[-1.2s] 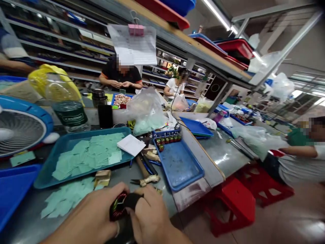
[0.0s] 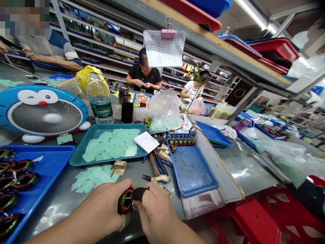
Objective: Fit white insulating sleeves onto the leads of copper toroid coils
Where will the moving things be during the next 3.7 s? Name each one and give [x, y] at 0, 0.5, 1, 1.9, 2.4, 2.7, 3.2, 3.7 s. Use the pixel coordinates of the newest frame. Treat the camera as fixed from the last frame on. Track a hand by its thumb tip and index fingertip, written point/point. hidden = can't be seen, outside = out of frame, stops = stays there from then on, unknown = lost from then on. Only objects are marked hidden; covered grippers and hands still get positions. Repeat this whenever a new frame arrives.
copper toroid coil: [126, 201] [122, 201] [121, 201] [120, 202] [122, 199] [123, 199] [119, 203] [119, 206]
small green spacer card: hidden hidden [128, 193] [123, 197] [126, 196] [123, 198] hidden hidden
left hand: [113, 212]/[127, 204] [110, 217]/[123, 205] [122, 216]/[128, 204] [107, 221]/[121, 205] [111, 207]/[127, 193] [106, 207]/[126, 194] [101, 215]/[121, 201] [107, 220]/[122, 207]
right hand: [143, 198]/[133, 206] [140, 199]/[129, 209] [131, 199]/[130, 190] [134, 199]/[125, 199] [138, 198]/[129, 199] [141, 203]/[123, 201] [130, 207]/[119, 220] [120, 203]/[122, 188]

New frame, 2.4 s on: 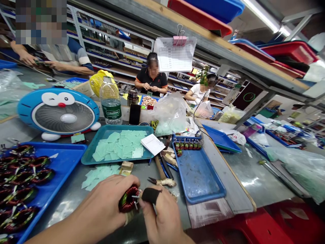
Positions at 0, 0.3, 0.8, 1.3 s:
copper toroid coil: [129, 199] [130, 200] [126, 204] [126, 207]
left hand: [118, 207]/[135, 194] [114, 206]/[133, 195] [109, 214]/[128, 202] [114, 219]/[129, 208]
right hand: [147, 200]/[138, 201] [149, 205]/[133, 202] [139, 209]/[128, 221] [129, 204]/[131, 188]

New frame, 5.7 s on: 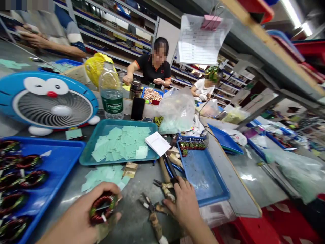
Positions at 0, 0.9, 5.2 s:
copper toroid coil: [103, 207] [86, 223] hidden
long-nose pliers with taped handles: [154, 219] [144, 224] outside
small pliers with taped handles: [167, 190] [147, 209] [147, 209]
left hand: [119, 208]/[117, 197] outside/[102, 208] unknown
right hand: [167, 198]/[169, 189] outside/[134, 221] outside

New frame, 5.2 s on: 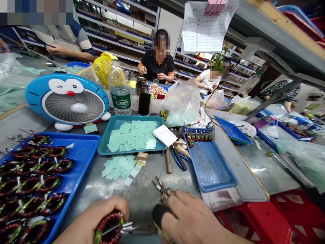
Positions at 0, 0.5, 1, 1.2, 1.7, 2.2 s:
long-nose pliers with taped handles: [155, 230] [152, 219] [156, 213] [155, 214] [155, 211] [151, 211]
right hand: [153, 229]/[160, 225] [156, 220]/[164, 221] [165, 215]/[161, 207] [161, 211]/[162, 211] [164, 207]/[167, 215] [166, 210]/[167, 220]

